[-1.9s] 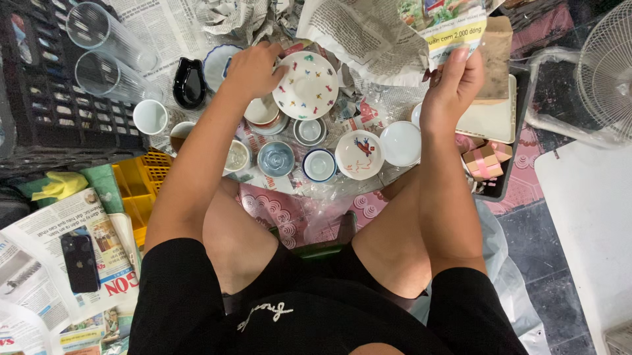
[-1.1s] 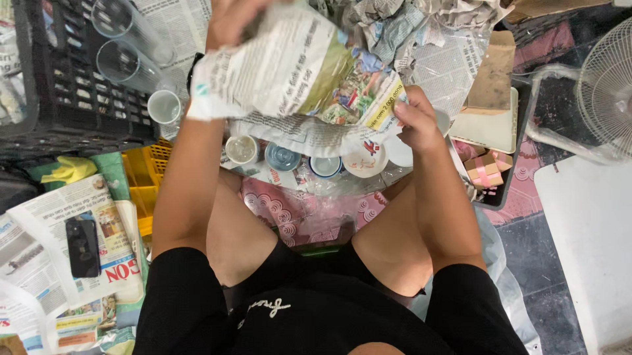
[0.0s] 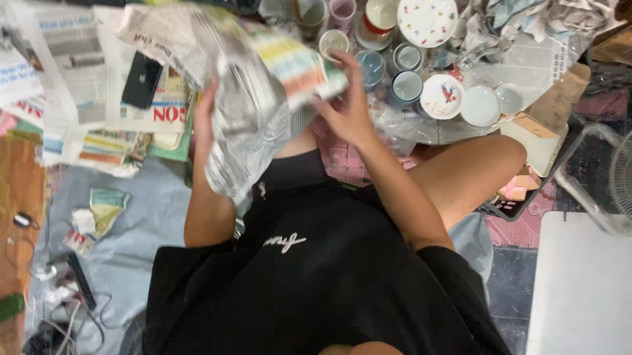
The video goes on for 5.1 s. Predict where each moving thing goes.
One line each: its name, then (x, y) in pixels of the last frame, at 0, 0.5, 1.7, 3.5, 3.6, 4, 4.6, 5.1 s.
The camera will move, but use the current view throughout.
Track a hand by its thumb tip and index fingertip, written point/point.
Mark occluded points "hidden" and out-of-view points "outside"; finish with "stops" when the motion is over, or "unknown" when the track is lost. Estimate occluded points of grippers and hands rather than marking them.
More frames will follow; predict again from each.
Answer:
newspaper sheet with colour photos and green panel: (247, 89) (278, 120) (292, 149) (285, 143) (288, 147) (294, 147) (295, 152) (300, 149)
left hand: (219, 83)/(242, 76) (244, 112)/(241, 95) (247, 126)/(241, 114) unknown
right hand: (314, 100)/(330, 61) (326, 99)/(322, 93) (337, 115)/(341, 103) (356, 125)/(348, 129) (358, 121)/(350, 125) (333, 133)/(346, 108) (323, 140)/(330, 118) (336, 116)/(331, 114)

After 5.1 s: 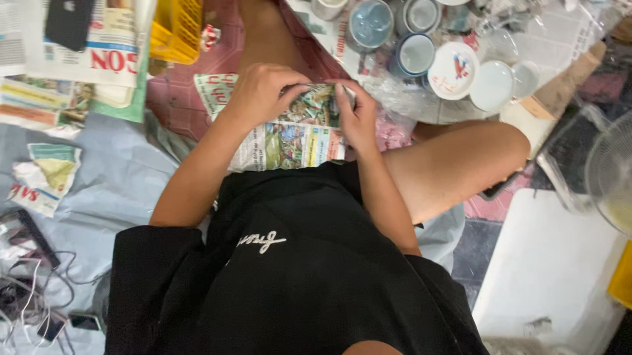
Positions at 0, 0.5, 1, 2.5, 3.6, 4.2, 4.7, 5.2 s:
newspaper sheet with colour photos and green panel: (288, 126) (285, 123) (264, 108) (281, 96) (317, 104) (331, 148) (320, 154) (326, 142)
left hand: (305, 89)/(306, 83) (257, 85)/(250, 80) (195, 56)/(182, 50) (257, 72)/(253, 61) (267, 103)/(266, 94) (262, 113)/(279, 123) (252, 130)/(277, 136) (291, 111)/(294, 99)
right hand: (336, 87)/(329, 83) (345, 81)/(338, 80) (335, 82)/(330, 75) (317, 101)/(318, 78) (348, 102)/(346, 94) (367, 128)/(371, 117) (391, 133)/(375, 138) (406, 150)/(382, 134)

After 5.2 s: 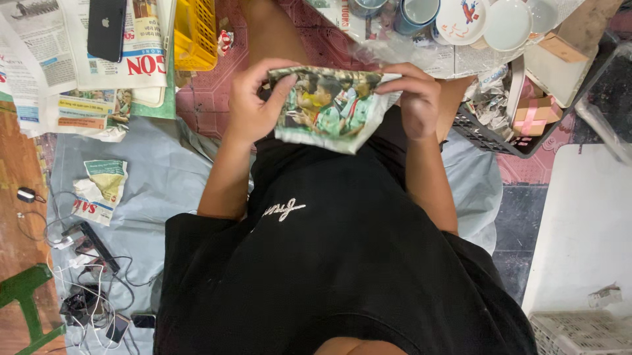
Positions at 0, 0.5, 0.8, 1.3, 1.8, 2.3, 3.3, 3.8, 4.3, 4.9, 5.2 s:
newspaper sheet with colour photos and green panel: (331, 106) (318, 99) (316, 94) (348, 76) (346, 102) (360, 108) (368, 119) (354, 105) (354, 107) (349, 120) (332, 124)
left hand: (295, 80)/(296, 70) (278, 72)/(278, 61) (281, 80)/(277, 57) (315, 74)/(309, 62) (335, 99)/(333, 92) (339, 104)/(342, 94) (332, 97)/(343, 100) (332, 97)/(334, 88) (328, 102)/(333, 85) (353, 103)/(355, 93) (336, 102)/(339, 88)
right hand: (408, 101)/(384, 92) (350, 104)/(358, 80) (361, 88)/(364, 79) (347, 101)/(426, 40) (370, 92)/(376, 73) (382, 122)/(386, 101) (389, 123)/(389, 105) (383, 99)/(385, 89) (376, 105)/(376, 99) (364, 102)/(364, 93) (357, 109)/(357, 105)

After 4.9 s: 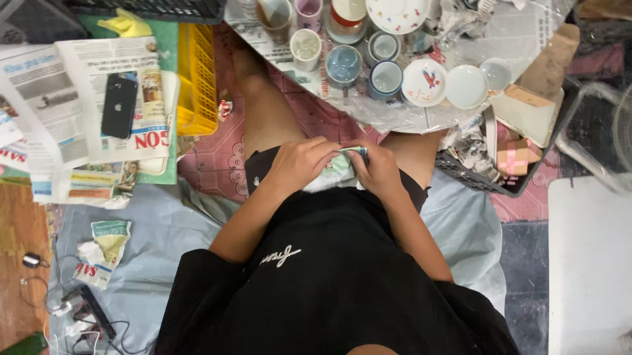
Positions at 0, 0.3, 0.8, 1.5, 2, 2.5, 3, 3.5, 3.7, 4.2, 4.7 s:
newspaper sheet with colour photos and green panel: (336, 170) (322, 174) (341, 145) (333, 149) (344, 150) (338, 163) (335, 161) (340, 160) (344, 162) (332, 153) outside
left hand: (337, 156)/(338, 148) (321, 157)/(323, 146) (334, 151)/(327, 146) (336, 152)/(335, 140) (333, 158)/(333, 149) (311, 160)/(327, 154) (312, 153)/(324, 153) (324, 152)/(330, 142) (325, 155)/(331, 146) (319, 147)/(320, 137) outside
right hand: (348, 153)/(347, 145) (344, 158)/(344, 154) (364, 143)/(395, 115) (342, 168)/(352, 140) (357, 161)/(362, 145) (354, 156)/(357, 144) (343, 158)/(353, 143) (352, 152)/(351, 145) (356, 153)/(355, 145) (352, 142)/(345, 136) (330, 130)/(316, 129)

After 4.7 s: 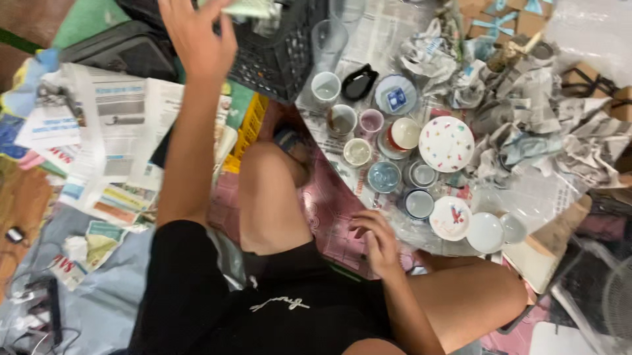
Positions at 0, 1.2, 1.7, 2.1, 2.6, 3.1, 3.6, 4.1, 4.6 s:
newspaper sheet with colour photos and green panel: (249, 9) (260, 19) stops
crumpled newspaper wrapping with blue print: (470, 84) (470, 84) (470, 84) (470, 84) (480, 95) (430, 183) (386, 212) (374, 219) (366, 213)
left hand: (226, 25)/(234, 11) (375, 112)/(388, 95) (428, 151)/(444, 138) (420, 150)/(435, 131) (417, 147)/(428, 131) (399, 178)/(420, 181) (364, 204)/(385, 201) (348, 208)/(365, 202) (340, 190)/(360, 187)
right hand: (370, 233)/(356, 226) (421, 231)/(413, 225) (476, 140)/(474, 132) (453, 118)/(461, 114) (472, 114)/(482, 107) (431, 215)/(442, 211) (384, 252)/(388, 241) (383, 254)/(394, 248) (421, 241)/(425, 234)

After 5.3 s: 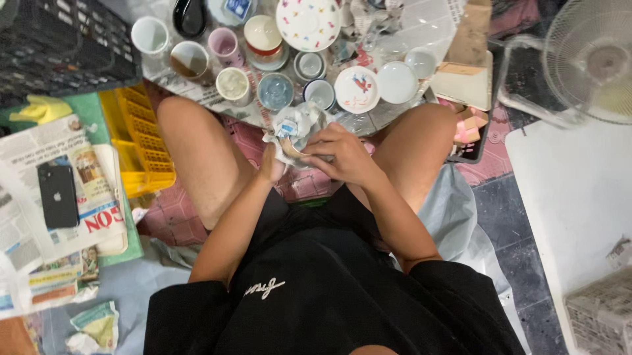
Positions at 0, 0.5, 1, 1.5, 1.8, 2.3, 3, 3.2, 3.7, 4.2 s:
crumpled newspaper wrapping with blue print: (294, 130) (283, 129) (292, 152) (295, 157) (297, 161) (295, 161) (300, 151) (301, 143) (309, 132) (312, 111)
tan ceramic cup with white interior: (291, 149) (371, 122) (418, 12) (418, 21) (418, 22) (416, 33) (418, 29) (420, 25) stops
left hand: (271, 136)/(293, 131) (261, 124)/(284, 113) (268, 141)/(285, 133) (273, 142)/(288, 136) (274, 146)/(289, 140) (272, 145)/(288, 139) (271, 140)/(292, 133) (271, 135)/(292, 126) (274, 128)/(296, 113) (264, 106)/(249, 50)
right hand: (308, 162)/(306, 152) (386, 131)/(388, 126) (419, 18)/(427, 14) (418, 25)/(424, 22) (415, 35)/(422, 32) (406, 44)/(414, 42) (407, 35)/(417, 30) (414, 19)/(426, 5) (328, 115)/(326, 76) (347, 99)/(345, 87)

